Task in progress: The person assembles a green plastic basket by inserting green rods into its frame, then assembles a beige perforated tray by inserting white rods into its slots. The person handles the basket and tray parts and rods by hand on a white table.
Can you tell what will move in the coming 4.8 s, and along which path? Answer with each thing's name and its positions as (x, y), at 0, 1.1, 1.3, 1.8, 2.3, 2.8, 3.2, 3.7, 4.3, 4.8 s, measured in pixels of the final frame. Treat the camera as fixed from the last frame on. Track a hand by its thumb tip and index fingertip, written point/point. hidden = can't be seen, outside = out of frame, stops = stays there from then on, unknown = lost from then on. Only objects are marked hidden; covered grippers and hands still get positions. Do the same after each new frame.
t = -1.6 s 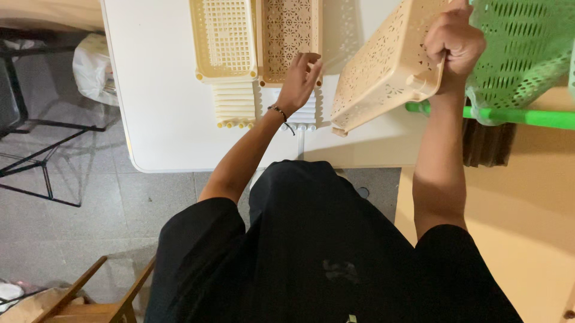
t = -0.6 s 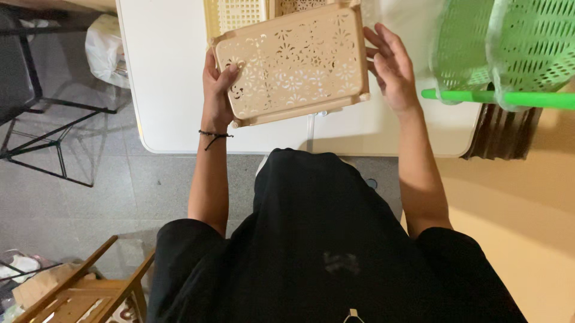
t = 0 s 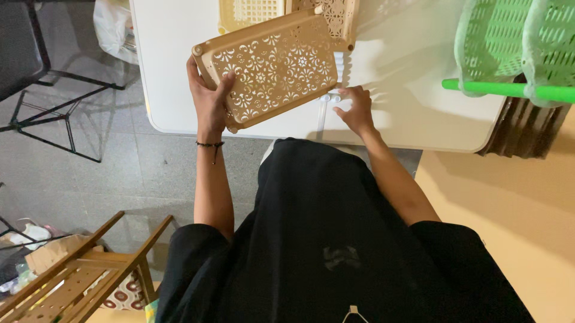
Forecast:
beige perforated tray: (268, 70) (295, 79) (308, 74) (320, 75) (321, 77) (326, 73) (320, 70) (319, 64) (347, 81) (351, 79)
white plastic foot: (333, 97) (371, 77) (354, 77) (336, 84) (334, 83) (338, 83) (339, 83) (328, 81) (284, 96) (295, 149)
left hand: (234, 73)/(205, 49) (292, 96)/(254, 49) (307, 103)/(273, 57) (325, 109)/(296, 63) (328, 109)/(302, 63) (327, 113)/(305, 64) (325, 112)/(309, 67) (324, 106)/(294, 67) (283, 131)/(268, 84) (328, 99)/(306, 21)
right hand: (335, 108)/(339, 91) (364, 83)/(365, 66) (345, 88)/(349, 58) (329, 95)/(336, 73) (328, 95)/(349, 74) (332, 96)/(347, 74) (342, 90)/(346, 82) (362, 79)/(344, 74) (410, 40)/(393, 37) (380, 8)/(377, 16)

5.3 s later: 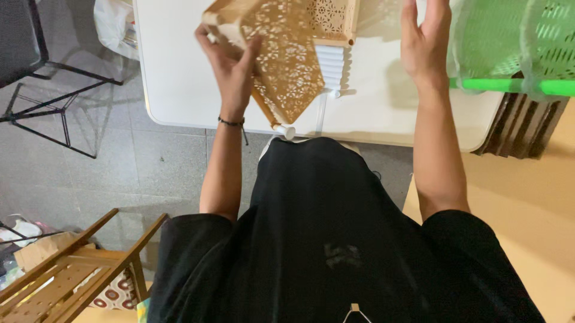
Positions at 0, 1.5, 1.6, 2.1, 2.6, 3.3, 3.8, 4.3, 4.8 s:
beige perforated tray: (277, 54) (291, 61) (295, 59) (316, 43) (324, 41) (331, 44) stops
white plastic foot: (285, 131) (283, 144) (285, 142) hidden hidden hidden hidden hidden hidden
white plastic foot: (334, 93) (357, 50) (353, 50) (333, 62) (332, 63) (337, 65) stops
left hand: (259, 39)/(222, 21) (293, 66)/(253, 42) (299, 67)/(258, 42) (326, 74)/(286, 48) (332, 76)/(296, 53) (336, 78)/(302, 53) stops

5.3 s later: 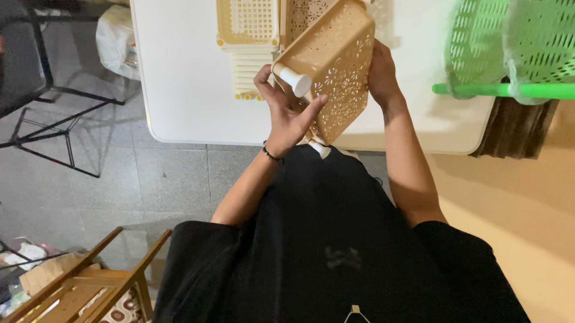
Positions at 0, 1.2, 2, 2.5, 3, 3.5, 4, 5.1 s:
beige perforated tray: (331, 72) (203, 95) (224, 97) (247, 100) (284, 106) (323, 110) (336, 112) (339, 110)
white plastic foot: (296, 82) (233, 147) (247, 154) (261, 161) (288, 169) (315, 190) (321, 193) (320, 190)
white plastic foot: hidden (315, 103) (314, 105) (334, 105) (361, 112) (380, 119) (366, 127) (360, 132)
left hand: (318, 100)/(273, 63) (206, 93)/(153, 86) (229, 101)/(179, 88) (250, 105)/(203, 85) (294, 113)/(253, 83) (340, 133)/(301, 99) (350, 142)/(315, 103) (350, 142)/(318, 103)
right hand: (370, 40)/(354, 42) (336, 106)/(340, 92) (313, 114)/(315, 103) (330, 104)/(329, 105) (354, 113)/(347, 105) (371, 127)/(384, 106) (359, 133)/(377, 111) (359, 142)/(378, 107)

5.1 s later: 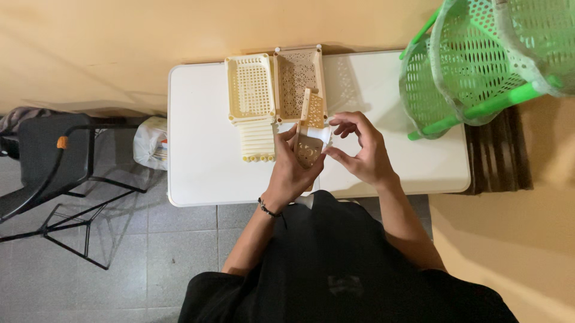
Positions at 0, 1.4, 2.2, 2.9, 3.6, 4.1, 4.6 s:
beige perforated tray: (310, 133) (316, 131) (266, 108) (239, 125) (276, 114) (298, 106) (306, 101)
white plastic foot: hidden hidden (292, 61) (250, 74) (296, 72) (320, 73) (325, 69)
white plastic foot: (305, 200) (290, 197) (282, 175) (271, 147) hidden hidden hidden
white plastic foot: (320, 135) (278, 170) (260, 173) (252, 185) (269, 186) hidden hidden
white plastic foot: (297, 155) (297, 155) (297, 155) (297, 161) (340, 133) (334, 111) (320, 110)
left hand: (323, 158)/(294, 130) (225, 129)/(283, 113) (272, 110)/(240, 76) (241, 122)/(204, 108) (285, 123)/(254, 100) (308, 125)/(280, 101) (314, 125)/(287, 100)
right hand: (324, 148)/(333, 122) (356, 80)/(344, 79) (351, 84)/(349, 82) (294, 164)/(294, 158) (333, 136)/(331, 129) (330, 119)/(335, 106) (317, 121)/(329, 104)

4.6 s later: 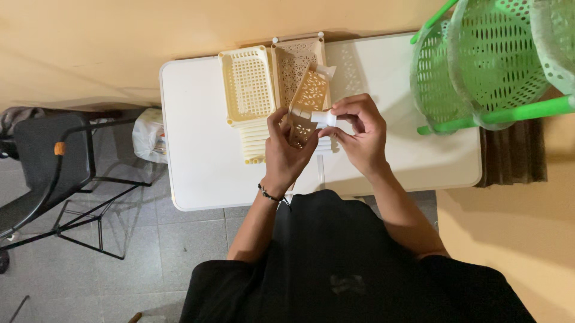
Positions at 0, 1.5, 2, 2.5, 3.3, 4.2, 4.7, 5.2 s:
beige perforated tray: (308, 108) (313, 106) (312, 107) (312, 108) (314, 85) (303, 95) (314, 117) (366, 127)
white plastic foot: (323, 118) (323, 119) (327, 121) (329, 123) (332, 156) hidden hidden hidden
left hand: (318, 133)/(287, 108) (321, 134)/(292, 107) (323, 137)/(299, 110) (323, 138)/(302, 112) (308, 139)/(298, 111) (280, 123)/(279, 107) (291, 136)/(291, 121) (298, 152)/(296, 146)
right hand: (321, 129)/(334, 112) (322, 134)/(335, 107) (328, 131)/(334, 116) (333, 131)/(336, 124) (365, 121)/(350, 107) (372, 155)/(338, 133) (343, 145)/(340, 138) (381, 139)/(381, 136)

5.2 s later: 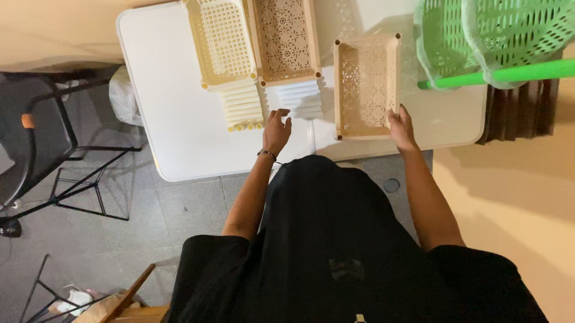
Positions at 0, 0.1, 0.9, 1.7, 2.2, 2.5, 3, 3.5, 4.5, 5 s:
beige perforated tray: (367, 87) (366, 90) (357, 91) (357, 91) (360, 92) (363, 93) (355, 85) (332, 74) (274, 110) (281, 111)
white plastic foot: hidden hidden hidden hidden hidden hidden hidden outside (262, 17) (271, 21)
white plastic foot: hidden hidden hidden hidden hidden hidden (319, 45) (317, 41) (263, 103) (270, 105)
white plastic rod: (304, 116) (304, 116) (301, 113) (310, 79) (347, 48) (349, 49) (377, 47) (379, 49) (357, 83) (356, 91)
left hand: (291, 118)/(288, 111) (290, 121)/(285, 113) (292, 107)/(279, 98) (291, 79)/(281, 73) (340, 112)/(330, 102) (343, 117)/(335, 117) (349, 127)/(339, 125) (329, 122)/(324, 117) (297, 115)/(223, 74) (303, 118)/(232, 77)
right hand: (384, 100)/(384, 96) (380, 95)/(380, 90) (316, 114)/(325, 99) (317, 88)/(320, 76) (341, 78)/(338, 72) (344, 78)/(339, 75) (339, 81)/(368, 66) (333, 94)/(356, 80) (371, 107)/(363, 84) (363, 107)/(360, 93)

